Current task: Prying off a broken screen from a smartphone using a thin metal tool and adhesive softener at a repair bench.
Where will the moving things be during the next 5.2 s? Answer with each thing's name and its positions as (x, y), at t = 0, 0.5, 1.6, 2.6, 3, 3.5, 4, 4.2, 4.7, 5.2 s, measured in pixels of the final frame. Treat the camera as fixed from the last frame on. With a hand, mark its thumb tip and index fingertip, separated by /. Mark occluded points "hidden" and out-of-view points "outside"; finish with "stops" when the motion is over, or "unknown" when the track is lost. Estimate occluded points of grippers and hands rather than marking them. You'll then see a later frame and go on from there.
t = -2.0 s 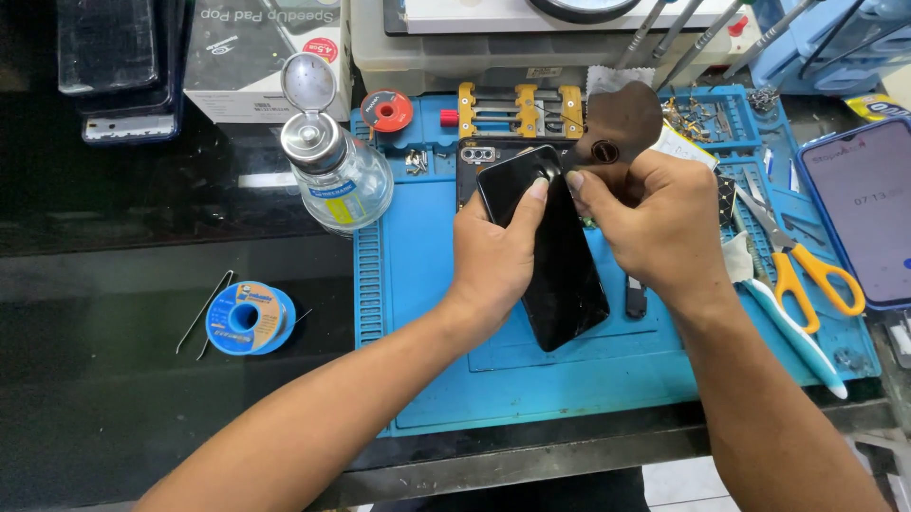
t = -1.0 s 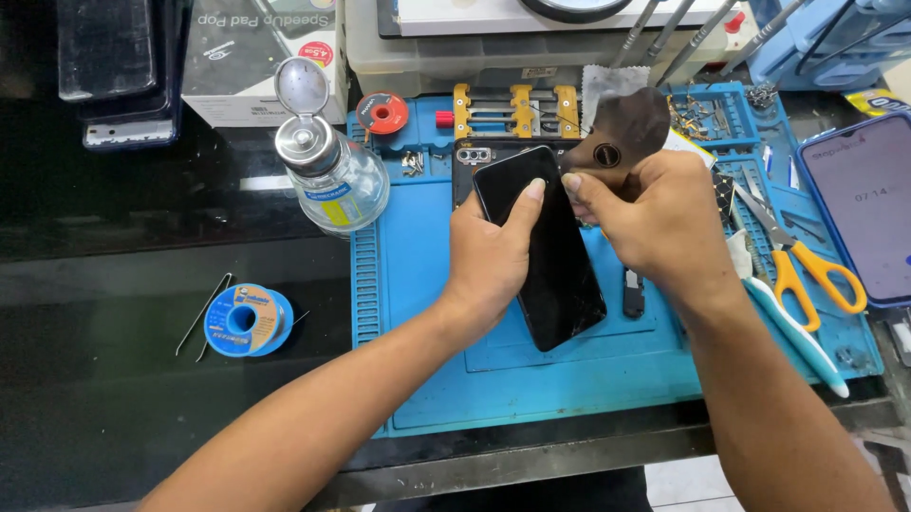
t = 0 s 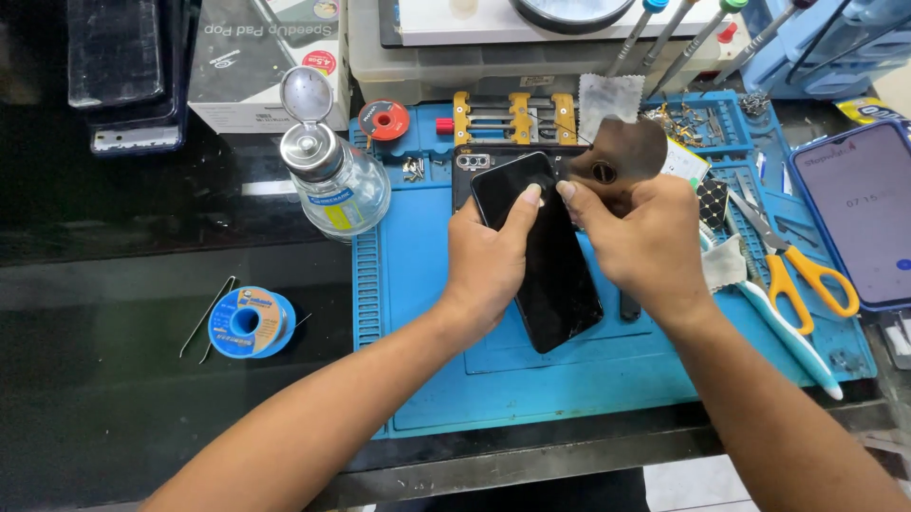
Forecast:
thin metal pry tool: (616, 161) (621, 148) (622, 150) (610, 154) (607, 140) (606, 134) (624, 165) stops
right hand: (574, 183)/(567, 190) (574, 187)/(572, 182) (576, 185)/(570, 187) (570, 182)/(574, 205) (574, 185)/(587, 227) (569, 180)/(568, 209) (569, 188)/(566, 191) (570, 183)/(567, 185) (567, 182)/(567, 191) (566, 174)/(568, 175)

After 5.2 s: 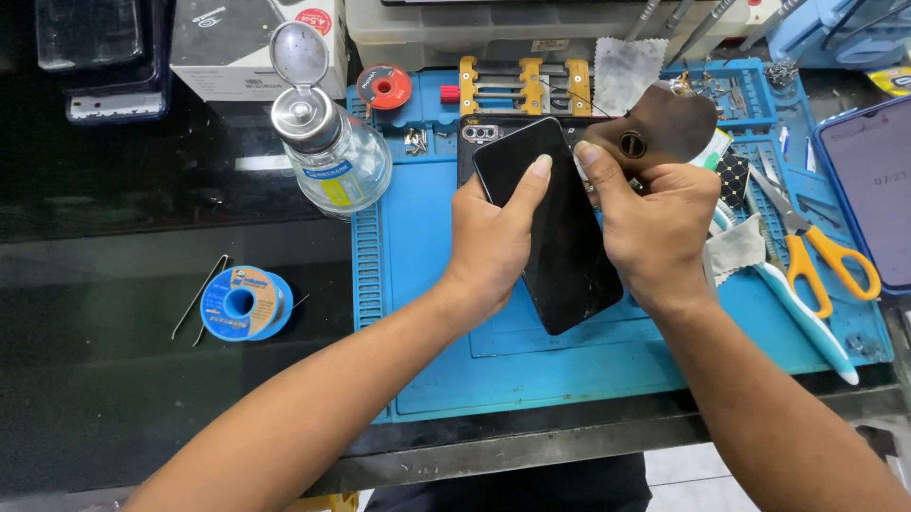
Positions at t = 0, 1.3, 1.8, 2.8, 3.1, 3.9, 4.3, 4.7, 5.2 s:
thin metal pry tool: (648, 135) (671, 135) (677, 136) (315, 16) (320, 20) outside (686, 117) (664, 126) (667, 123)
left hand: (543, 161)/(546, 155) (544, 165)/(544, 154) (551, 167)/(545, 129) (538, 183)/(498, 197) (535, 184)/(505, 194) (545, 158)/(546, 162) (544, 157)/(548, 150) stops
right hand: (583, 147)/(585, 149) (601, 167)/(596, 174) (604, 161)/(598, 166) (319, 72)/(366, 81) (331, 76)/(373, 79) (372, 41)/(371, 34) (625, 145)/(629, 148) (609, 160)/(607, 154) (611, 159)/(614, 154)

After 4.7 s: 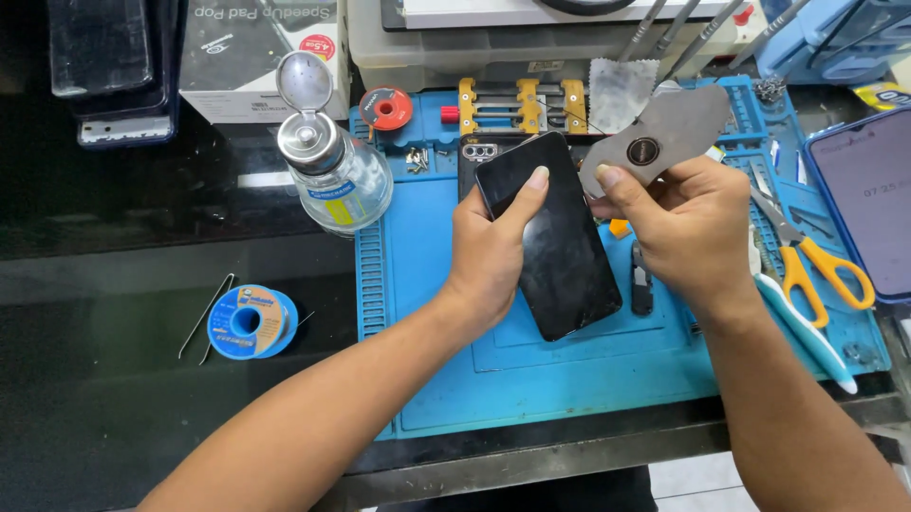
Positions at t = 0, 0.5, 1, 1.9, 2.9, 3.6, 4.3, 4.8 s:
thin metal pry tool: (655, 141) (658, 138) (641, 145) (321, 43) (659, 141) (649, 147) (648, 141) (648, 137)
left hand: (540, 175)/(543, 165) (541, 176)/(543, 163) (540, 176)/(541, 162) (537, 192)/(528, 198) (540, 174)/(532, 146) (542, 177)/(532, 145) (548, 159)/(543, 160) (549, 160)/(546, 157)
right hand: (603, 174)/(602, 167) (605, 173)/(607, 168) (590, 177)/(600, 164) (328, 101)/(377, 112) (606, 177)/(604, 173) (598, 184)/(608, 172) (604, 175)/(605, 170) (604, 169)/(603, 161)

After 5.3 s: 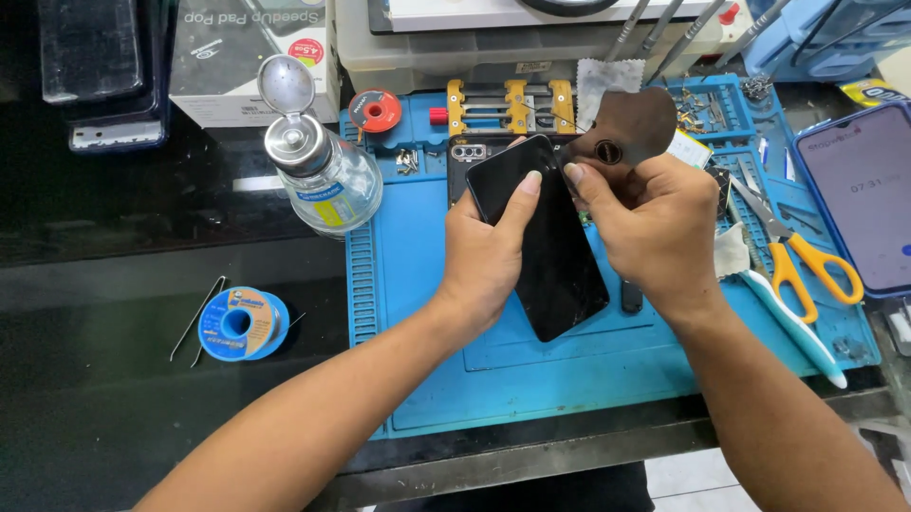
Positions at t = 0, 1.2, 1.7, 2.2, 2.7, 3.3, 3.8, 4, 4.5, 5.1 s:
thin metal pry tool: (621, 139) (630, 127) (626, 125) (631, 125) (627, 157) (630, 159) (641, 149) (643, 148) (647, 145) (660, 139)
left hand: (537, 162)/(533, 165) (536, 167)/(534, 165) (536, 168)/(536, 163) (533, 165)/(527, 142) (524, 165)/(516, 144) (523, 167)/(515, 147) (526, 161)/(520, 153) (530, 160)/(525, 155) (536, 163)/(527, 161) (534, 171)/(496, 121)
right hand: (587, 167)/(580, 163) (588, 166)/(583, 156) (587, 164)/(580, 157) (581, 171)/(580, 162) (564, 167)/(563, 169) (567, 168)/(570, 172) (577, 162)/(576, 172) (578, 160)/(574, 171) (589, 162)/(583, 169) (593, 160)/(586, 145)

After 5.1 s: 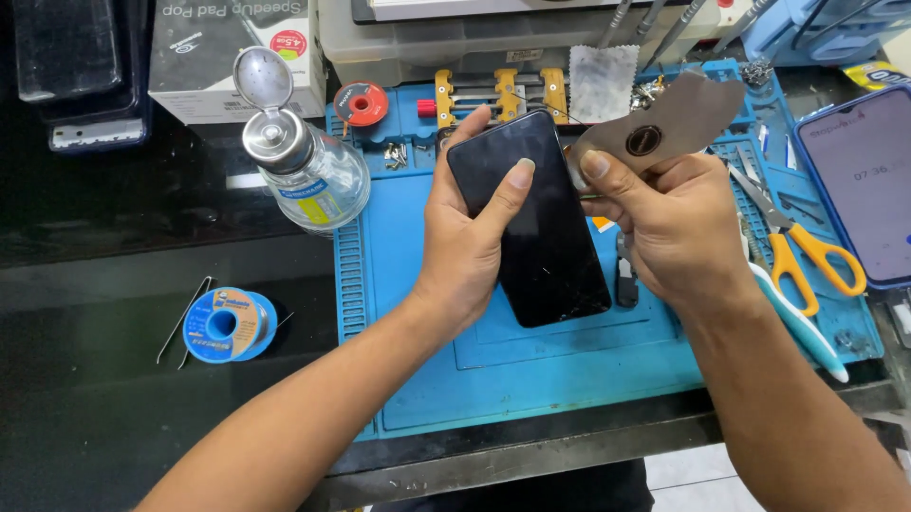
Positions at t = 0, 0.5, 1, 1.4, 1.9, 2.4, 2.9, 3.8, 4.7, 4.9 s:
black smartphone with cracked screen: (531, 219) (531, 215) (547, 236) (538, 259) (532, 257) (536, 259) (535, 260) (535, 268) (551, 269) (551, 269)
thin metal pry tool: (656, 129) (661, 119) (610, 108) (520, 156) (520, 154) (522, 154) (519, 158) (512, 168) (504, 172) (505, 171)
left hand: (525, 165)/(486, 113) (514, 174)/(481, 132) (517, 224)/(452, 203) (503, 254)/(472, 214) (501, 258)/(468, 199) (499, 256)/(481, 218) (499, 248)/(474, 194) (489, 228)/(479, 230) (486, 227)/(474, 235) (486, 228)/(472, 234)
right hand: (587, 153)/(580, 137) (586, 154)/(573, 146) (554, 174)/(548, 153) (506, 207)/(525, 220) (508, 208)/(519, 215) (508, 207)/(511, 213) (501, 218)/(491, 213) (504, 239)/(501, 220) (708, 184)/(725, 157) (697, 185)/(727, 164)

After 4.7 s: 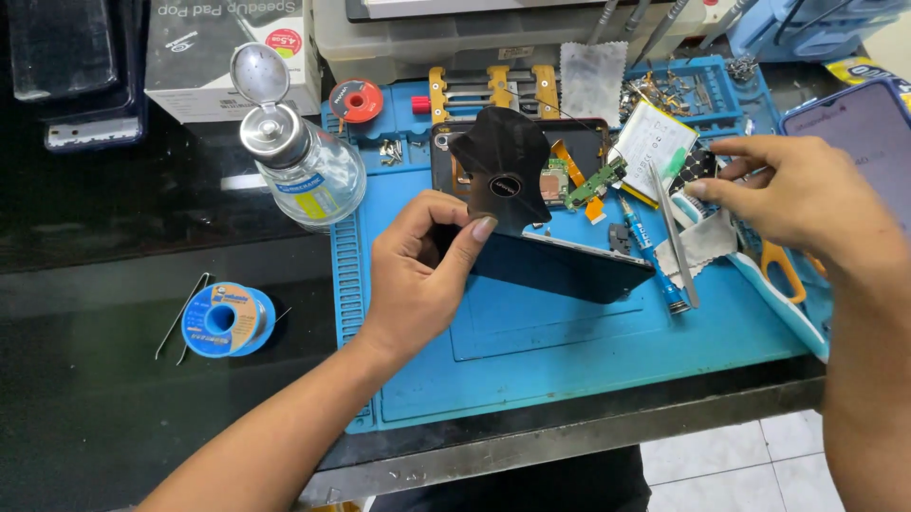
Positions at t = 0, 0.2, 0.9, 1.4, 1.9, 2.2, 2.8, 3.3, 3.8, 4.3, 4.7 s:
black smartphone with cracked screen: (549, 265) (549, 265) (550, 266) (548, 268) (549, 267) (548, 267) (521, 258) (511, 252) (504, 250) (500, 251) (495, 262)
black and gold patterned plastic card: (697, 168) (697, 168) (771, 127) (641, 60) (660, 87) (735, 76) (523, 353) (510, 326) (514, 318) (514, 315) (504, 304)
right hand: (700, 182)/(716, 155) (690, 183)/(719, 162) (850, 107)/(847, 95) (679, 126)/outside (676, 119)/(670, 68) (743, 96)/(774, 80) (584, 321)/(557, 297) (564, 299)/(549, 275) (561, 293)/(541, 264) (548, 281)/(535, 263) (542, 288)/(535, 253)

